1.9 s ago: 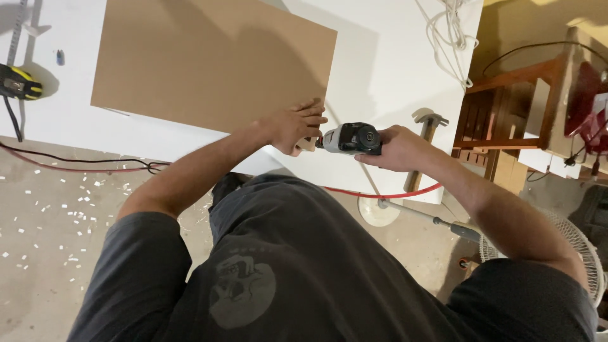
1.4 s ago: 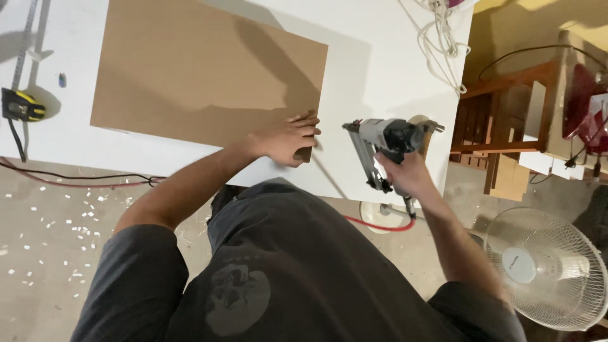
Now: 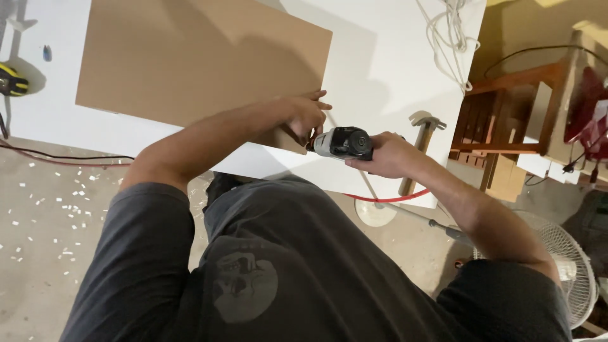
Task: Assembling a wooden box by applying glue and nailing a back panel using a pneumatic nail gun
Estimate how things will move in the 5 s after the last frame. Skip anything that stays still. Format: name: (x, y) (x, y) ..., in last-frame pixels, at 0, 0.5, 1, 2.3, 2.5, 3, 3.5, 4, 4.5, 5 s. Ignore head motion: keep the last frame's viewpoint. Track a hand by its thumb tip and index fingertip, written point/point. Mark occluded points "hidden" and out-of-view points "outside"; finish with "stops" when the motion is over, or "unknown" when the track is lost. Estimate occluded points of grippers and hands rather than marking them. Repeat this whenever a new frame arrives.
gray and black pneumatic nail gun: (342, 144) (340, 147) (337, 148) (375, 130) (412, 106) (405, 36) (377, 20) (375, 16) (393, 15) (374, 56)
left hand: (303, 147)/(312, 140) (304, 148)/(311, 142) (305, 148)/(312, 141) (304, 136)/(310, 129) (325, 110)/(329, 91) (334, 56)/(326, 29) (333, 52)/(326, 33) (333, 54)/(328, 35) (335, 56)/(328, 32) (328, 65)/(322, 27)
right hand: (347, 165)/(364, 163) (345, 166)/(363, 163) (342, 162)/(362, 164) (374, 151)/(387, 153) (402, 122)/(421, 142) (405, 54)/(411, 63) (381, 37)/(390, 27) (377, 33)/(390, 21) (392, 32)/(397, 36) (376, 73)/(388, 68)

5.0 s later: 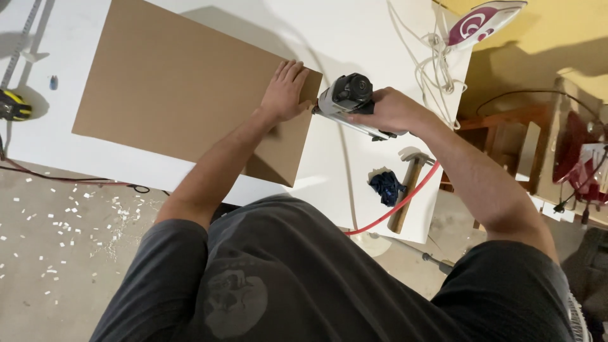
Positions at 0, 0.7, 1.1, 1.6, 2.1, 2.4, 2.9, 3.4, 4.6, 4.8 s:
gray and black pneumatic nail gun: (349, 101) (342, 102) (352, 114) (332, 144) (328, 146) (327, 147) (358, 152) (346, 133) (329, 137) (329, 137)
left hand: (312, 103)/(307, 69) (312, 105)/(307, 69) (310, 105)/(306, 70) (310, 104)/(306, 70) (309, 104)/(306, 70) (310, 105)/(306, 71) (281, 96)/(273, 69) (142, 143)/(128, 120) (68, 129)/(66, 117) (74, 132)/(69, 123)
right hand: (348, 117)/(362, 112) (342, 117)/(348, 110) (356, 134)/(358, 121) (333, 160)/(344, 148) (329, 161)/(341, 156) (328, 163)/(338, 152) (349, 164)/(354, 164) (329, 140)/(340, 142) outside outside

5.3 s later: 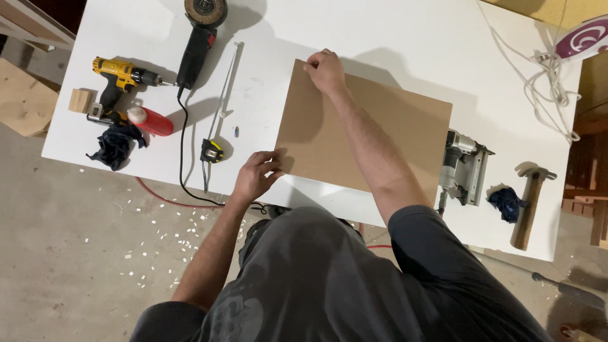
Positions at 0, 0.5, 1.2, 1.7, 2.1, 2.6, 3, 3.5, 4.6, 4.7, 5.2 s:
gray and black pneumatic nail gun: (463, 161) (463, 161) (463, 161) (463, 161) (471, 154) (534, 172) (372, 161) (270, 145) (255, 149) (256, 148) (275, 130)
right hand: (305, 65)/(306, 66) (305, 65)/(306, 65) (306, 64)/(310, 60) (471, 160)/(471, 174) (463, 155)/(455, 160) (514, 189)/(519, 180) (379, 188)/(398, 205) (291, 158)/(322, 158) (281, 164)/(310, 162) (282, 163)/(310, 160) (294, 150)/(336, 152)

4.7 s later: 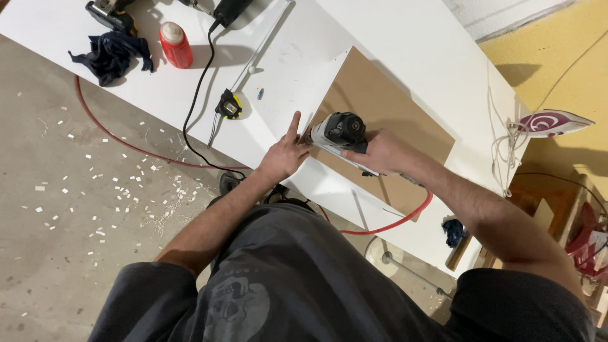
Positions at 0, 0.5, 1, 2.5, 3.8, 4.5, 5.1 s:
gray and black pneumatic nail gun: (339, 136) (366, 126) (381, 87) (395, 60) (420, 35) (409, 35) (464, 80)
left hand: (309, 154)/(312, 146) (308, 152)/(313, 143) (347, 160)/(346, 148) (344, 158)/(342, 140) stops
right hand: (342, 155)/(369, 160) (363, 147)/(393, 161) (379, 108)/(410, 124) (391, 78)/(425, 95) (411, 56)/(434, 73) (402, 56)/(429, 73) (448, 95)/(454, 116)

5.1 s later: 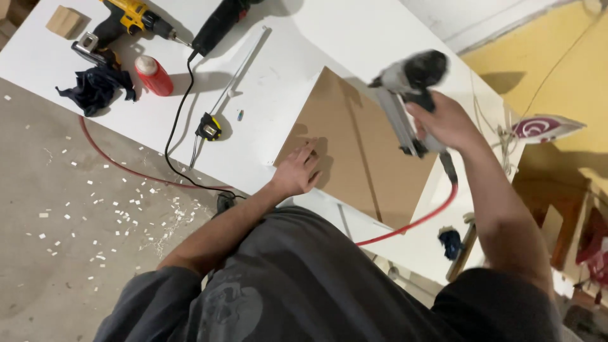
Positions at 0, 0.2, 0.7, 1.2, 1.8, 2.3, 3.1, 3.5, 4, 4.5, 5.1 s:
gray and black pneumatic nail gun: (410, 91) (444, 157) (446, 254) (456, 259) (440, 241) (426, 240) (448, 272) (438, 255) (436, 251) (436, 249) (413, 238)
left hand: (321, 173)/(319, 156) (321, 170)/(324, 159) (353, 179)/(346, 180) (337, 94)/(322, 111) (279, 175)/(281, 170) (268, 179)/(276, 166) (375, 215)/(371, 212) (368, 216)/(368, 212) (364, 215)/(368, 211) (363, 215)/(368, 210) (346, 207)/(349, 202)
right hand: (405, 106)/(414, 127) (437, 177)/(431, 178) (440, 265)/(434, 261) (451, 275)/(442, 266) (437, 256)/(426, 244) (420, 255)/(412, 244) (438, 276)/(434, 297) (426, 258)/(430, 276) (424, 254)/(426, 267) (425, 253)/(427, 269) (401, 241)/(404, 256)

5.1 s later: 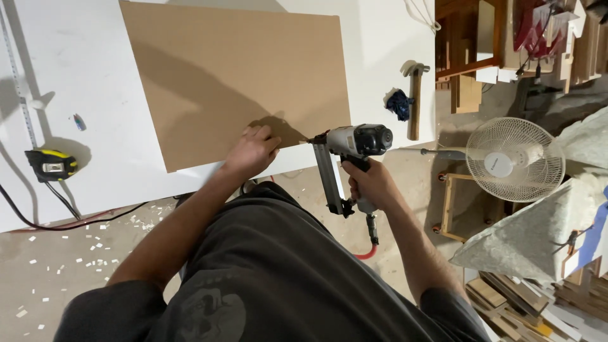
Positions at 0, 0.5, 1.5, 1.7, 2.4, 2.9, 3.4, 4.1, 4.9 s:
gray and black pneumatic nail gun: (351, 154) (345, 154) (309, 162) (307, 164) (258, 173) (253, 171) (334, 137) (369, 7) (364, 3)
left hand: (278, 149)/(279, 142) (278, 150)/(278, 142) (257, 152)/(259, 146) (257, 151)/(258, 146) (213, 156)/(215, 152) (213, 157)/(214, 151) (217, 161)/(211, 156) (281, 76)/(272, 55) (281, 80)/(271, 47)
right hand: (340, 164)/(351, 176) (336, 165)/(346, 178) (299, 173)/(310, 185) (298, 177)/(310, 190) (252, 186)/(270, 212) (248, 185)/(267, 209) (324, 152)/(338, 168) (363, 14)/(364, 28) (354, 10)/(356, 26)

